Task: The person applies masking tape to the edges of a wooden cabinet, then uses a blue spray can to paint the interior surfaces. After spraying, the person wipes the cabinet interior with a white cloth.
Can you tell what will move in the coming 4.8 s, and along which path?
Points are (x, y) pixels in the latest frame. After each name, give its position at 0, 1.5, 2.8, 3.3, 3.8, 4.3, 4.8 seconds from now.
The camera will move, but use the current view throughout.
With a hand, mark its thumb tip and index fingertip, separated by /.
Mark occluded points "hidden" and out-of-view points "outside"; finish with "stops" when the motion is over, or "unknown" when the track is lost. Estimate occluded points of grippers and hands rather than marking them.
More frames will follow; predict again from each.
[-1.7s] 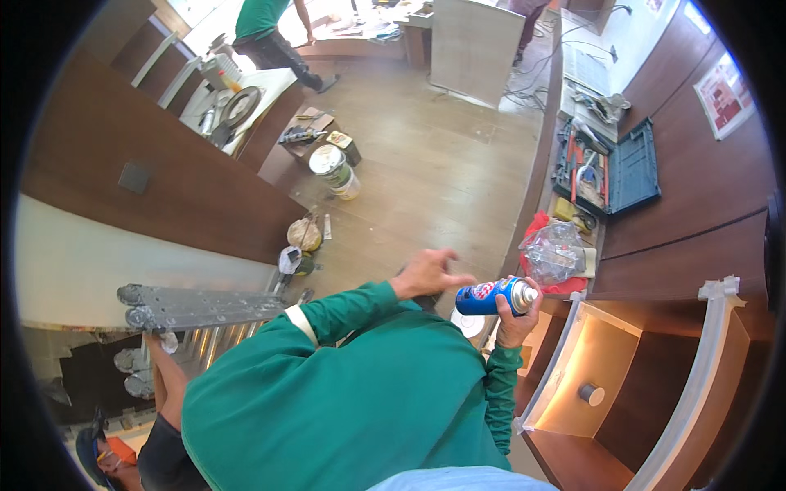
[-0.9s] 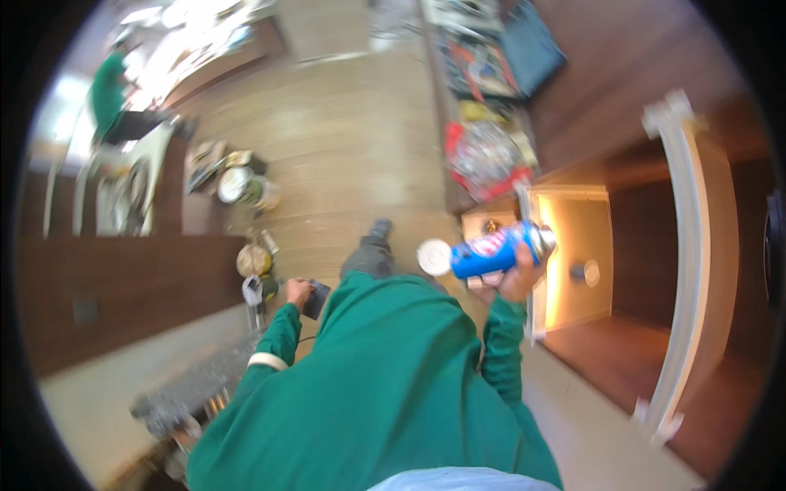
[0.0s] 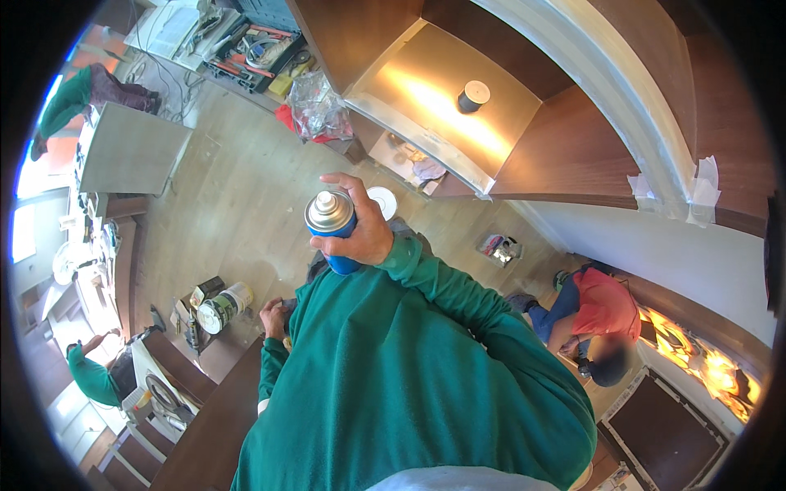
blue spray can: (335, 230) (351, 222) (360, 246) (361, 248) (383, 243) (419, 250) (406, 238)
dark sandpaper sheet: (289, 314) (301, 323) hidden (279, 302) (259, 210) (424, 84) (254, 27)
masking tape roll: (264, 406) (285, 409) hidden hidden (237, 374) (177, 295) (139, 263)
left hand: (283, 307)/(281, 296) (292, 313)/(293, 305) (280, 307)/(283, 305) (270, 287)/(276, 289) (243, 171)/(242, 150) (450, 53)/outside outside
right hand: (319, 240)/(328, 175) (347, 206)/(357, 147) (351, 247)/(328, 179) (349, 242)/(332, 173) (380, 231)/(376, 165) (427, 235)/(442, 173) (419, 221)/(448, 162)

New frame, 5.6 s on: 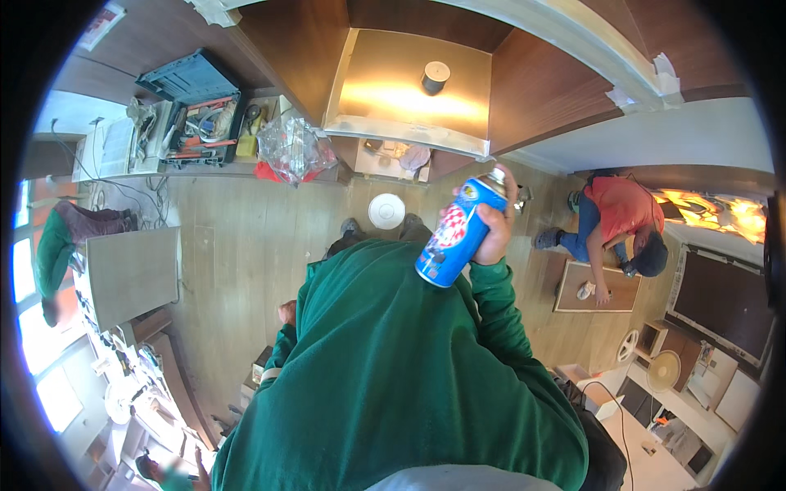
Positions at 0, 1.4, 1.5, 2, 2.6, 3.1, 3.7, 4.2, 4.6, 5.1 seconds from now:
blue spray can: (461, 230) (466, 246) (478, 247) (415, 232) (418, 210) (420, 202) (404, 198) (403, 197) (394, 203) (401, 206)
dark sandpaper sheet: hidden hidden hidden hidden (366, 204) (344, 232) (348, 234) (351, 235) (354, 236) (350, 196)
masking tape roll: (271, 374) (249, 314) (233, 316) (234, 274) (317, 219) (320, 312) (332, 339) (347, 329) (343, 308) (347, 283)
left hand: (301, 305)/(297, 310) (338, 278)/(346, 270) (333, 278)/(339, 272) (335, 253)/(330, 251) (380, 208)/(381, 194) (358, 234)/(345, 225) (315, 260)/(306, 256) (324, 249)/(316, 248) (357, 222)/(350, 226) (356, 172)/(348, 169)
right hand: (483, 207)/(499, 164) (483, 234)/(504, 214) (477, 242)/(500, 219) (415, 231)/(438, 215) (418, 207)/(437, 192) (420, 191)/(432, 172) (386, 205)/(395, 180) (388, 203)/(396, 183) (388, 207)/(391, 194) (397, 209)/(401, 192)

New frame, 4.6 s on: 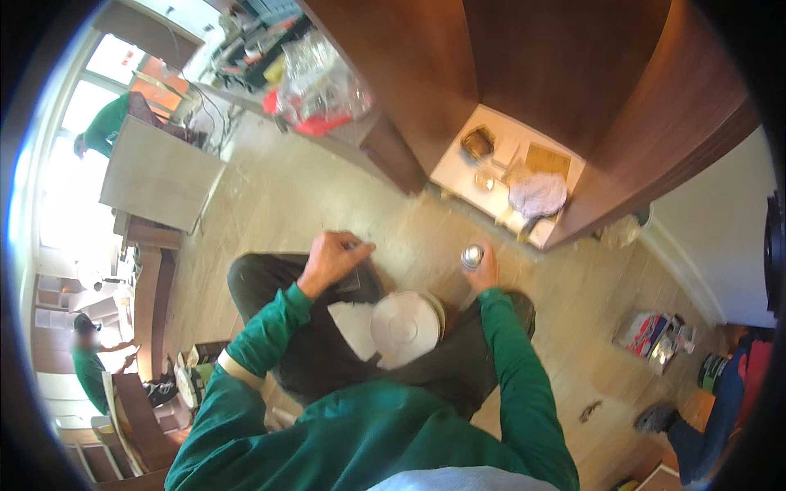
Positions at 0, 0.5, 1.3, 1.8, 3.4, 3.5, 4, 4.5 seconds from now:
dark sandpaper sheet: (352, 270) (119, 90) (239, 122) (327, 155) (397, 319) (398, 318) (407, 331) (405, 330)
masking tape roll: (241, 371) (142, 326) outside (225, 295) (272, 365) (270, 363) (274, 344) (289, 329)
left hand: (370, 245)/(358, 249) outside unknown
right hand: (463, 263)/(478, 243) (475, 274)/(496, 248) (513, 321)/(528, 317) (516, 325)/(528, 322) (426, 303)/(432, 290) (428, 306)/(434, 293) (432, 319)/(448, 304) (427, 303)/(442, 287)

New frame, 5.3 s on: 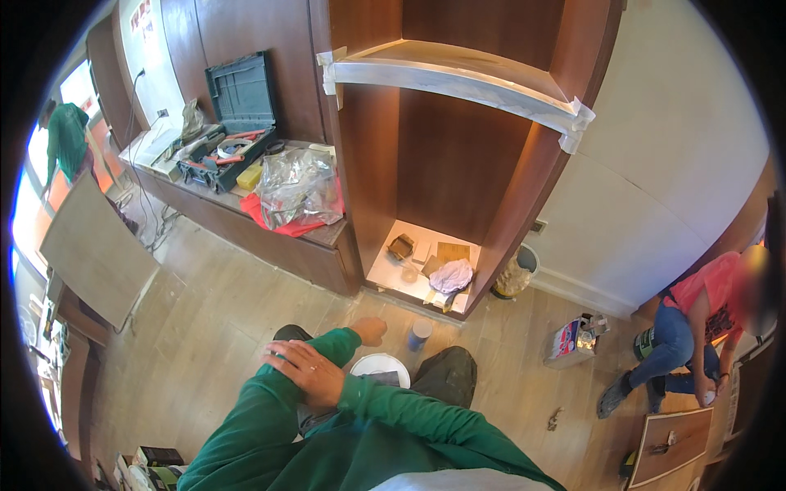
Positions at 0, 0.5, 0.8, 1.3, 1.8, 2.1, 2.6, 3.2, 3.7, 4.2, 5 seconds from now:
masking tape roll: (280, 362) (286, 358) (338, 331) (428, 261) (398, 260) (408, 269) (397, 273) (398, 281) (421, 282) (420, 292) (412, 304)
left hand: (377, 340)/(378, 335) (367, 345)/(367, 339) (364, 338)/(370, 333) (362, 286)/(361, 269) (388, 256)/(387, 251) (392, 263)/(390, 253) (389, 263)/(390, 268) (389, 279)/(396, 288) (388, 291)/(388, 276) (394, 311)/(397, 294) (388, 320)/(390, 306)
right hand: (296, 391)/(265, 357) (299, 387)/(277, 349) (339, 349)/(338, 313) (442, 276)/(441, 257) (426, 284)/(412, 269) (409, 293)/(411, 269) (397, 304)/(395, 286) (398, 312)/(394, 302) (409, 311)/(414, 287) (400, 316)/(406, 288) (395, 322)/(403, 299)

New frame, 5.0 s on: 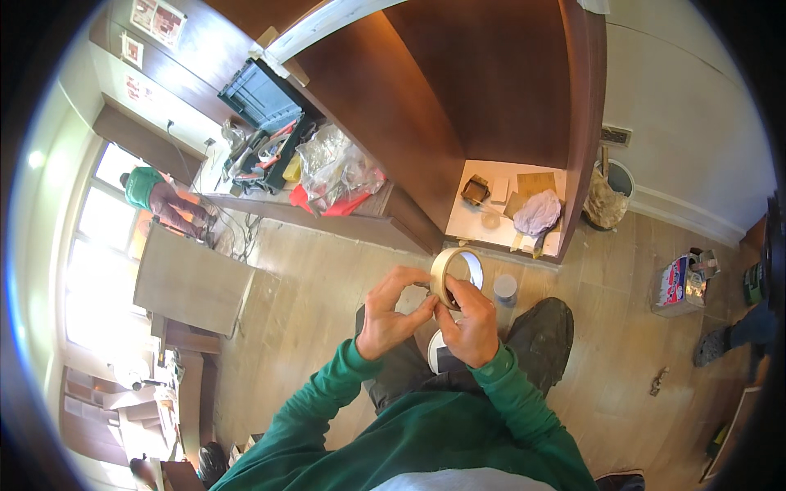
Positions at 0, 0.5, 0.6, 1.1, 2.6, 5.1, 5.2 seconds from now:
masking tape roll: (457, 277) (469, 277) (468, 278) (462, 276) hidden hidden (712, 62)
long strip of masking tape: hidden hidden hidden hidden (453, 72) (475, 40) (495, 84)
left hand: (431, 301)/(428, 285) (439, 297)/(440, 284) (439, 297)/(440, 284) (427, 291)/(433, 276) (312, 104)/(313, 96) (323, 147)/(319, 138) (314, 176)/(312, 167)

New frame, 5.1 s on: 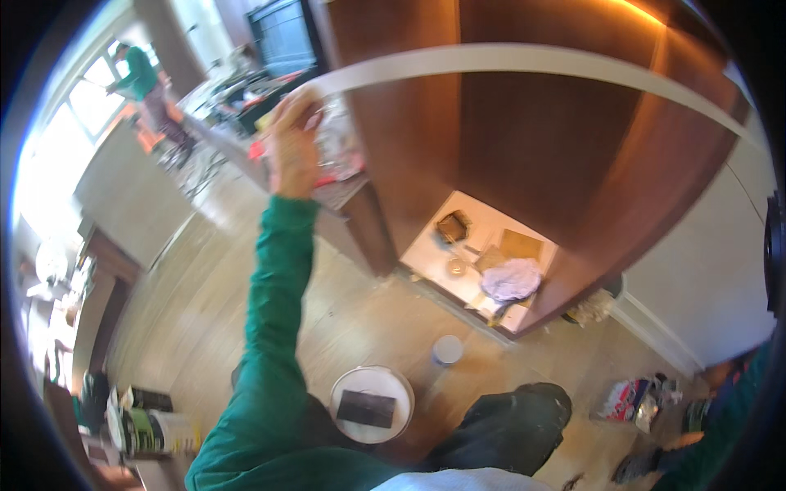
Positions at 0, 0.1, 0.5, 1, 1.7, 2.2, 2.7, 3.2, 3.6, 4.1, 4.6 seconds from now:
masking tape roll: hidden hidden hidden (654, 68) (515, 81) (506, 62) (616, 63) (626, 40) (627, 36) (624, 32) (614, 32)
long strip of masking tape: (540, 58) (577, 99) (538, 96) (408, 209) (329, 288) (343, 201) (461, 10) (422, 71) (459, 69) (399, 79) (418, 64)
left hand: (297, 100)/(299, 88) (274, 134)/(277, 123) (193, 141)/(200, 130) (165, 160)/(170, 145) (376, 86)/(373, 75) (444, 44)/(452, 7) (471, 20)/(462, 33) outside outside outside outside

